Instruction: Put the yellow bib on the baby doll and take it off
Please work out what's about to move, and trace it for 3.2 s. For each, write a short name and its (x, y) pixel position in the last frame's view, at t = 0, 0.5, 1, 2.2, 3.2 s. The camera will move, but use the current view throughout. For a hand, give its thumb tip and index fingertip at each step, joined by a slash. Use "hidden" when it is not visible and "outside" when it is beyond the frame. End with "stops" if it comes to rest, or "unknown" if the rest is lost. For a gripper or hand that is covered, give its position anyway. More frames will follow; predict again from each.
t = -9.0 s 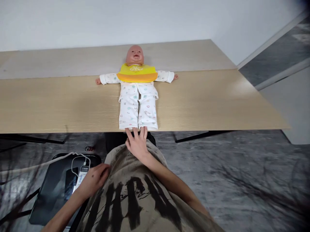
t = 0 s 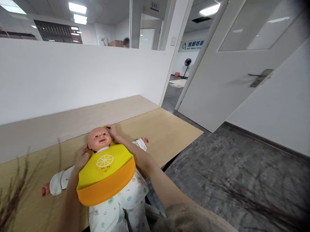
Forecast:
yellow bib with orange pocket: (106, 170) (107, 168) (107, 169) (105, 163) (163, 116)
left hand: (92, 149)/(95, 147) (92, 148)/(94, 144) (81, 146)/(75, 141) (71, 144)/(65, 139) (81, 148)/(80, 144)

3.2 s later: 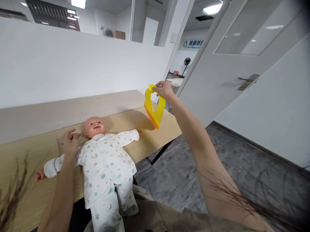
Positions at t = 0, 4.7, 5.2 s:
yellow bib with orange pocket: (155, 110) (163, 127) (163, 127)

